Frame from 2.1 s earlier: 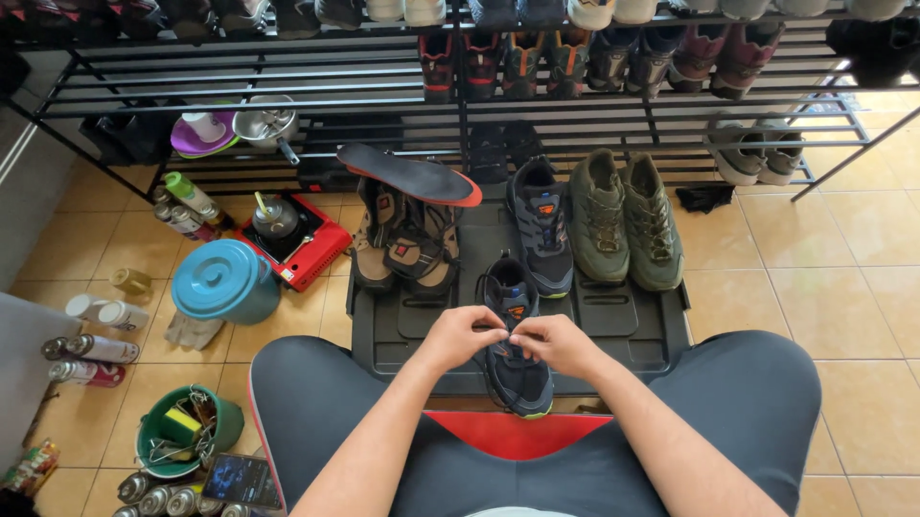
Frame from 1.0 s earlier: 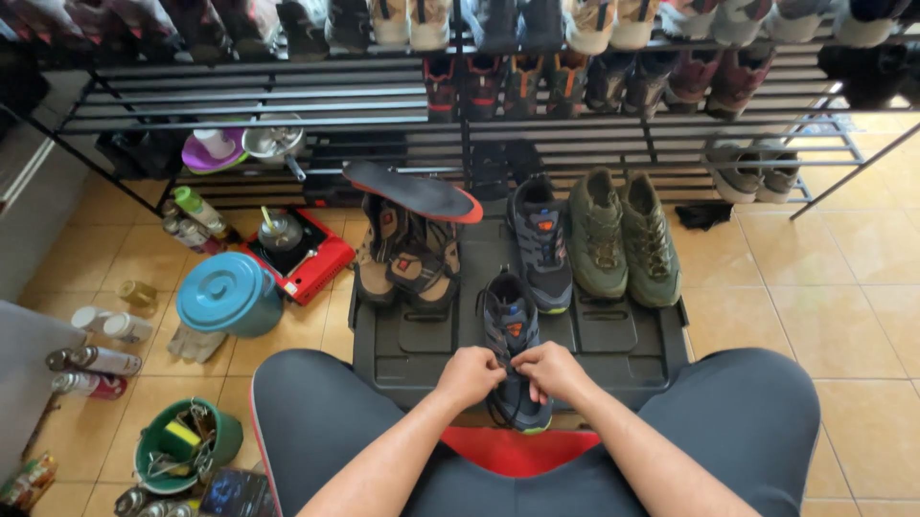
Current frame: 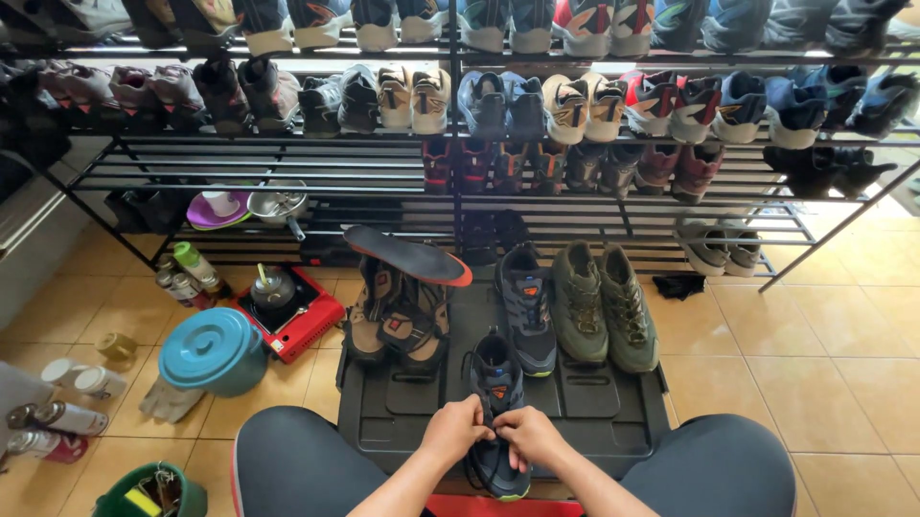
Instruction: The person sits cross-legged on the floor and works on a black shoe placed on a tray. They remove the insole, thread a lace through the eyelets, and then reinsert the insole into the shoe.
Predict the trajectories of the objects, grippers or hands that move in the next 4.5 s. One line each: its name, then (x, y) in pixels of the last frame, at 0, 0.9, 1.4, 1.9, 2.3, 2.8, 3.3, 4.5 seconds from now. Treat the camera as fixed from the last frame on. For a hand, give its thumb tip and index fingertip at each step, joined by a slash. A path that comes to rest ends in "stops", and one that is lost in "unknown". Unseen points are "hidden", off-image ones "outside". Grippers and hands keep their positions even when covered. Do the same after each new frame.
black shoelace: (489, 431) (490, 423) (499, 405) (527, 393) (500, 416) (531, 412) (516, 426) (513, 425)
left hand: (490, 436)/(474, 423) (489, 437)/(492, 409) (467, 421)/(487, 407) (468, 421)/(491, 413) (473, 423)/(490, 410) (477, 420)/(491, 411) (478, 420)/(481, 412) (488, 427)/(488, 409)
right hand: (503, 432)/(489, 439) (506, 432)/(501, 438) (522, 412)/(517, 406) (598, 349)/(597, 347) (512, 427)/(510, 424) (580, 400)/(589, 402) (533, 413)/(539, 406) (523, 430)/(527, 432)

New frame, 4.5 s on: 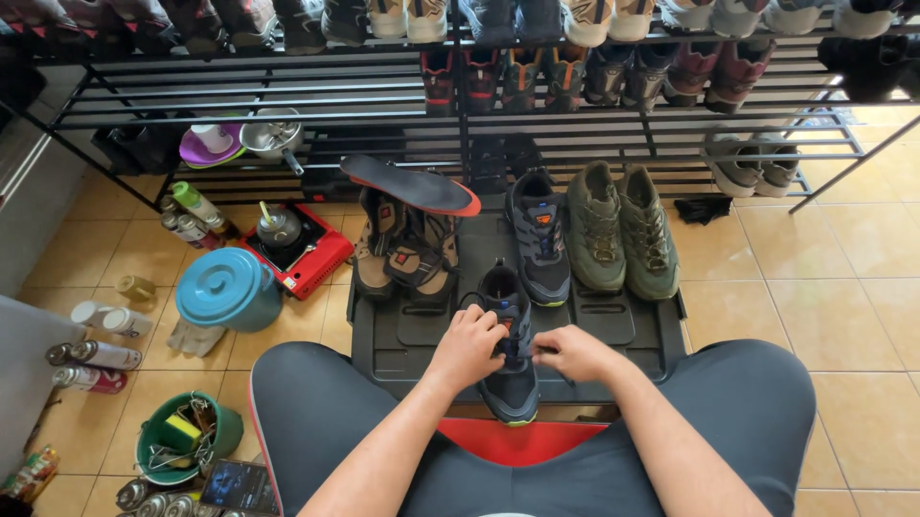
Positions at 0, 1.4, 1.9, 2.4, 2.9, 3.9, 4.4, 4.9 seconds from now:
black shoelace: (525, 355) (526, 346) (530, 344) (520, 340) (481, 312) (508, 341) (495, 335) (490, 333)
left hand: (499, 358)/(499, 340) (520, 342)/(516, 340) (520, 343)/(518, 340) (516, 342)/(511, 342) (407, 284)/(405, 298) (502, 341)/(490, 345) (484, 324)/(480, 335) (460, 328)/(440, 323)
right hand: (534, 360)/(538, 361) (540, 346)/(542, 352) (538, 342)/(545, 343) (530, 345)/(523, 333) (542, 337)/(544, 334) (534, 335)/(526, 332) (539, 340)/(535, 336) (539, 320)/(528, 300)

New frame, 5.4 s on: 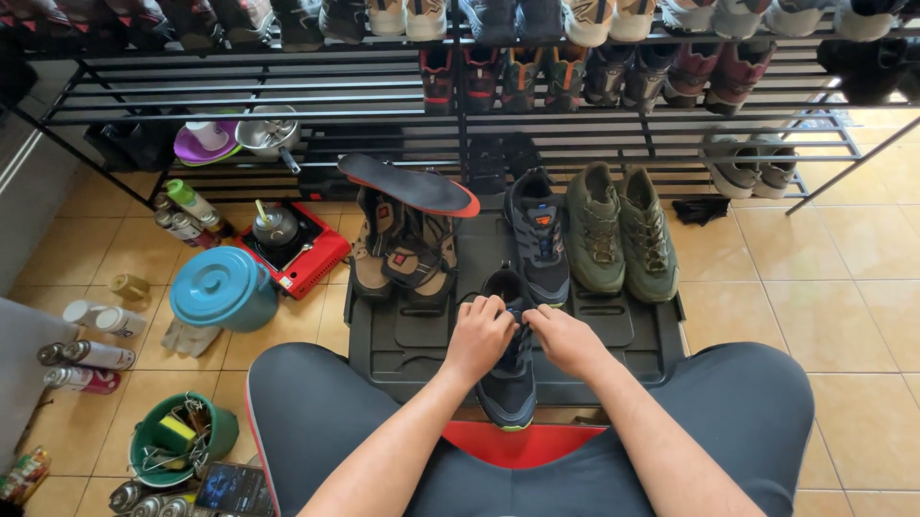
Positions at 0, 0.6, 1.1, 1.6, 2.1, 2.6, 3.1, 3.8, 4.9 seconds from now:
black shoelace: (513, 340) (491, 325) (501, 342) (501, 342) (495, 324) (494, 348) (446, 301) (490, 342) (491, 343)
left hand: (513, 325)/(503, 325) (462, 299)/(462, 302) (484, 316)/(477, 307) (489, 296)/(488, 297) (490, 284)/(484, 279) (492, 346)/(489, 351) (375, 274)/(394, 254) (482, 337)/(480, 328) (481, 333)/(473, 336)
right hand: (533, 328)/(528, 322) (539, 336)/(528, 322) (528, 338)/(523, 322) (529, 338)/(525, 328) (528, 342)/(522, 326) (518, 359)/(517, 347) (527, 362)/(520, 347) (509, 343)/(505, 336) (506, 343)/(500, 339)

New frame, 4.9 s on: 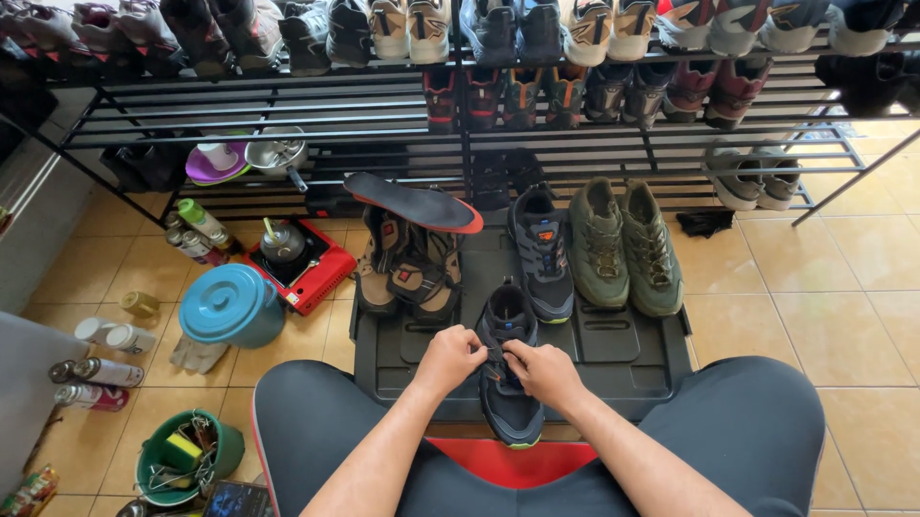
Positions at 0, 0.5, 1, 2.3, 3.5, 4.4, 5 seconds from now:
black shoelace: (496, 358) (499, 353) (498, 355) (542, 339) (544, 340) (533, 338) (531, 337)
left hand: (485, 348)/(478, 350) (495, 351)/(484, 354) (491, 349)/(485, 356) (475, 343)/(495, 335) (480, 344)/(496, 348) (524, 334)/(522, 332) (523, 332)/(523, 329)
right hand: (511, 357)/(505, 353) (509, 359)/(503, 353) (509, 354)/(499, 347) (594, 289)/(599, 289) (594, 314)/(584, 316) (537, 336)/(538, 335) (534, 337)/(537, 337)

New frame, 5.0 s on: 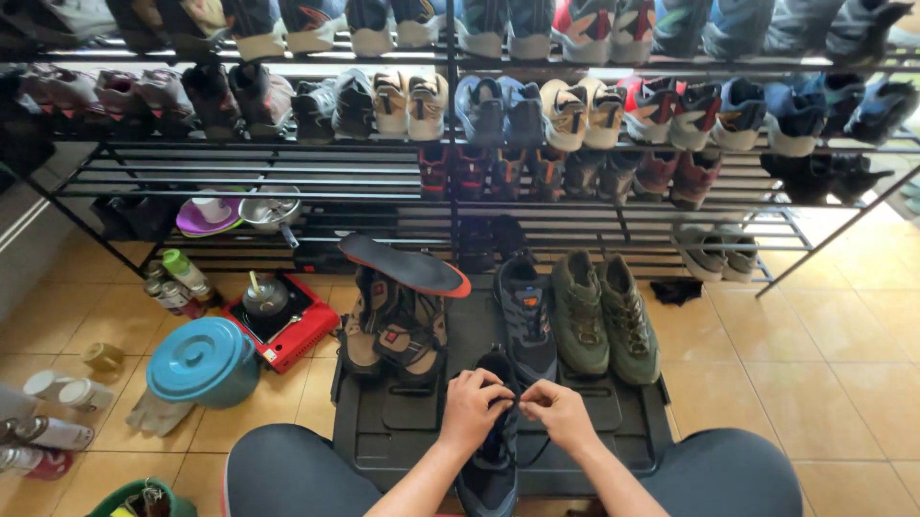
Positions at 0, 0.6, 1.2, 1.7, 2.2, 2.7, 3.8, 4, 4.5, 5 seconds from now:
black sneaker with lime toe tip: (489, 432) (488, 438) (489, 437) (491, 439) (489, 439) (491, 438) (492, 435) (496, 419) (496, 404) (496, 402)
black shoelace: (517, 405) (515, 405) (513, 401) (472, 404) (485, 423) (492, 421) (497, 420) (497, 420) (506, 424) (513, 438)
left hand: (509, 400)/(510, 397) (510, 398)/(509, 396) (505, 400)/(505, 398) (425, 348)/(426, 344) (484, 388)/(467, 385) (470, 396)/(468, 387) (487, 431)/(462, 410) (488, 437)/(467, 398) (500, 417)/(495, 421) (515, 423)/(513, 433)
right hand: (521, 406)/(523, 406) (517, 398)/(525, 395) (520, 404)/(507, 390) (524, 408)/(512, 391) (509, 425)/(499, 402) (507, 418)/(501, 414) (498, 432)/(514, 395) (499, 432)/(513, 379) (511, 424)/(518, 421) (511, 450)/(520, 466)

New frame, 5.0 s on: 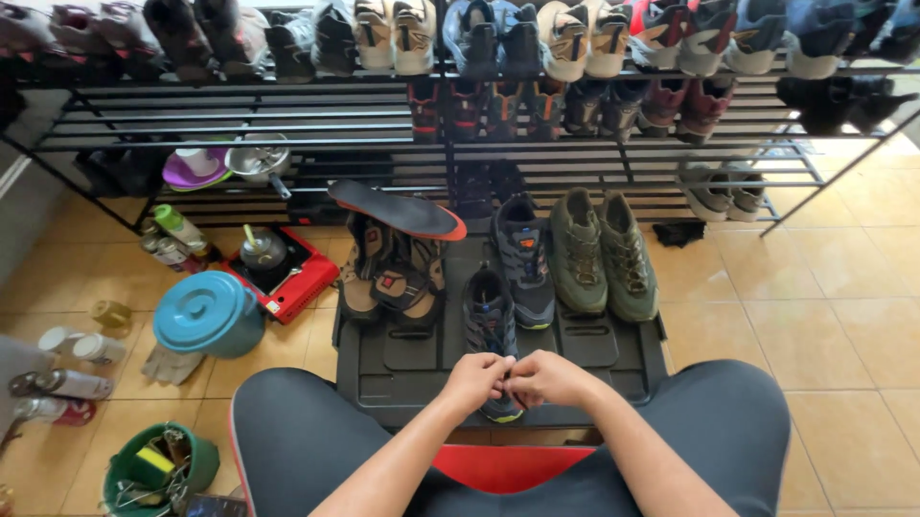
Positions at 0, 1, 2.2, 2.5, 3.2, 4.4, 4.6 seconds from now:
black shoelace: (506, 373) (499, 356) (498, 356) (509, 348) (509, 348) (501, 328) (496, 328)
left hand: (511, 362)/(510, 371) (500, 364)/(502, 378) (497, 353)/(498, 366) (499, 349)/(501, 356) (498, 346)/(501, 347) (497, 337)/(499, 339) (493, 334)/(493, 340)
right hand: (506, 386)/(515, 400) (504, 348)/(514, 356) (499, 379)/(504, 369) (517, 338)/(523, 343) (521, 345)/(524, 340) (517, 328)/(506, 324) (515, 338)/(501, 331)

